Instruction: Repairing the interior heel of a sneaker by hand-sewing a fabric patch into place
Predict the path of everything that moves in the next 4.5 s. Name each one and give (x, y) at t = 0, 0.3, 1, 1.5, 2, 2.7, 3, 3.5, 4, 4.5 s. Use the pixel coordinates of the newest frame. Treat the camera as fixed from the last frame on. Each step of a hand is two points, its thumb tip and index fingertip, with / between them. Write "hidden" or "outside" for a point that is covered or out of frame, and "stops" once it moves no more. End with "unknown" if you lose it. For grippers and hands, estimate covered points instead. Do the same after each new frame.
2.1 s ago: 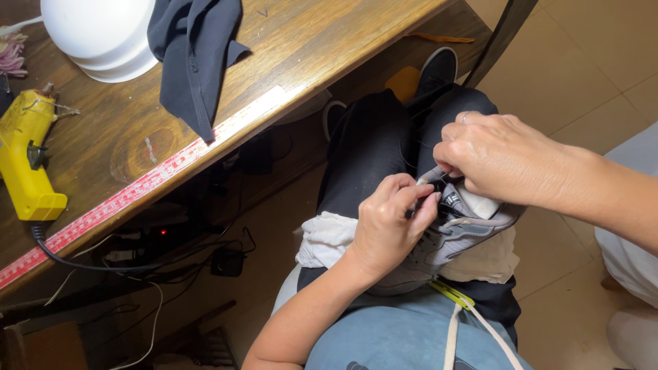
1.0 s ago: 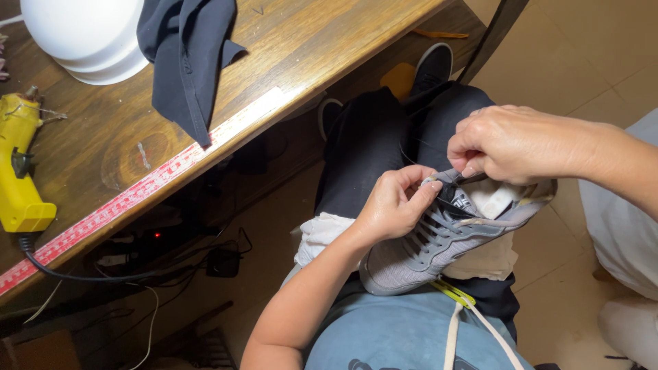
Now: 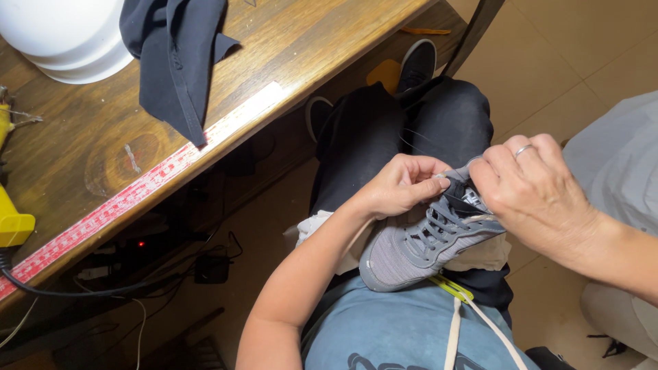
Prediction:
gray lace-up sneaker: (444, 228) (444, 227) (446, 229) (443, 226) (442, 224) (441, 228) (442, 227) (444, 223) (454, 200) (452, 204)
left hand: (448, 184)/(455, 185) (449, 183)/(461, 180) (449, 189)/(461, 183) (445, 182)/(457, 179) (445, 183)/(459, 178) (445, 188)/(460, 182) (446, 190)/(458, 183) (440, 185)/(449, 177) (438, 171)/(439, 162) (441, 170)/(443, 165)
right hand: (510, 162)/(498, 184) (498, 166)/(490, 177) (514, 168)/(505, 189) (487, 162)/(489, 182) (490, 161)/(485, 182) (495, 165)/(493, 188) (486, 166)/(488, 186) (461, 189)/(452, 186) (451, 175)/(462, 151) (446, 176)/(463, 156)

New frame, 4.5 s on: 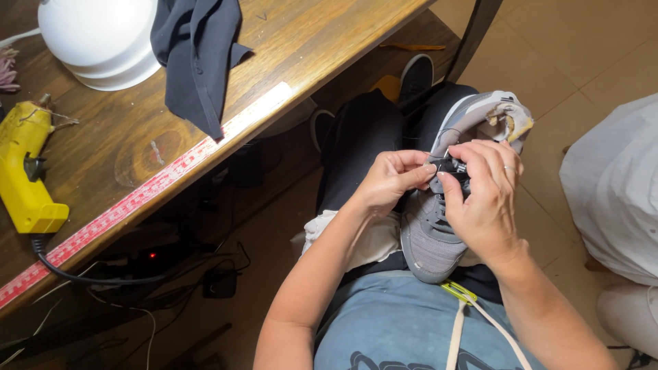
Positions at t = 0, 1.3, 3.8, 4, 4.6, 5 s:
right hand: (439, 170)/(453, 151) (435, 183)/(431, 176) unknown

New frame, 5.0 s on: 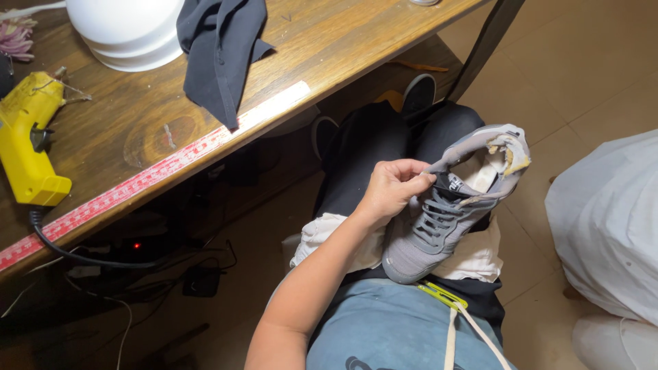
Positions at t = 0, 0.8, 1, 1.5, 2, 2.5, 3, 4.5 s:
gray lace-up sneaker: (448, 206) (445, 211) (444, 211) (446, 212) (449, 212) (452, 212) (454, 214) (459, 216)
sewing needle with dark thread: hidden hidden hidden hidden hidden hidden (461, 175) (472, 188)
left hand: (436, 182)/(438, 174) (433, 180)/(437, 178) (433, 180)/(437, 177) (436, 180)/(441, 179) (440, 183)/(447, 179) (442, 180)/(451, 178) (449, 180)/(458, 177) (457, 195)/(466, 185)
right hand: (577, 209)/(542, 207) (480, 163)/(465, 167) (476, 162)/(467, 169) (472, 160)/(455, 163) (490, 166)/(463, 163) (473, 164)/(464, 164) (496, 165)/(471, 168) (465, 189)/(478, 202)

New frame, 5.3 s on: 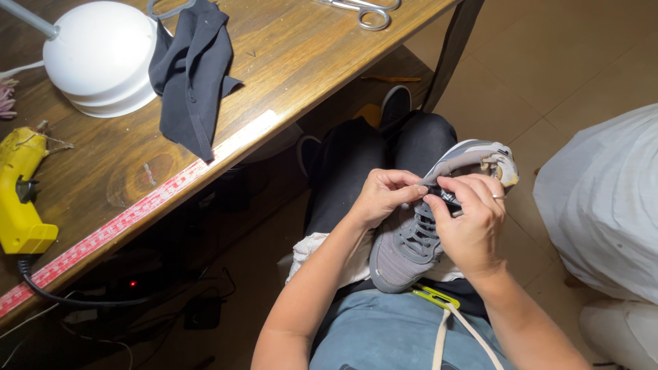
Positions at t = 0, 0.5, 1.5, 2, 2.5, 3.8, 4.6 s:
gray lace-up sneaker: (432, 216) (429, 218) (422, 228) (440, 241) (429, 266) (424, 260) (412, 268)
sewing needle with dark thread: (429, 188) (421, 189) hidden hidden hidden hidden (441, 247)
left hand: (424, 194)/(425, 187) (424, 192)/(426, 186) (422, 191)/(420, 182) (440, 206)/(445, 203) (456, 281)/(439, 252) (464, 277)/(443, 221) (433, 284)/(422, 271)
right hand: (427, 195)/(442, 180) (423, 193)/(426, 190) (473, 167)/(459, 170) unknown

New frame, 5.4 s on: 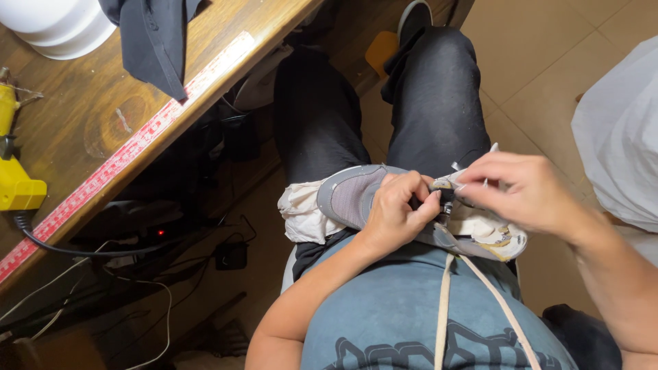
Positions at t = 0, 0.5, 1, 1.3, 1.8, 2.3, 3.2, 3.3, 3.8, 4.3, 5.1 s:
left hand: (437, 195)/(420, 204) (435, 193)/(437, 180) (439, 195)/(443, 188) (440, 195)/(432, 177) (439, 188)/(442, 185) stops

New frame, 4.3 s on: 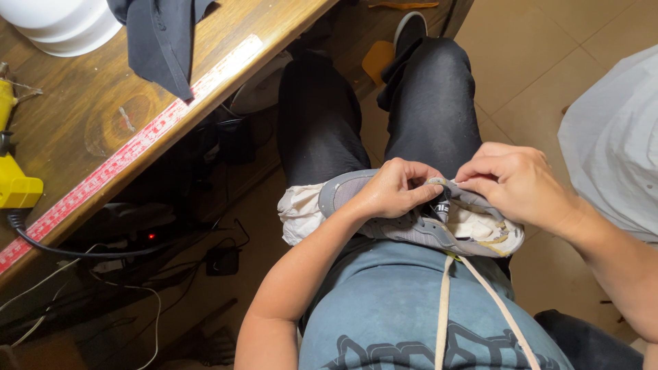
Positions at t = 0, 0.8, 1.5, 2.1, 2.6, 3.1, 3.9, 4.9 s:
left hand: (442, 187)/(445, 192) (442, 186)/(444, 192) (437, 194)/(443, 165) (432, 194)/(429, 168) (439, 191)/(447, 184) (440, 193)/(438, 181) (440, 191)/(429, 173) (441, 192)/(421, 182)
right hand: (463, 179)/(460, 184) (460, 185)/(458, 181) (453, 195)/(446, 186) (435, 192)/(433, 186) (567, 126)/(580, 134) (638, 203)/(601, 198) (490, 178)/(462, 179) (455, 172)/(452, 169)

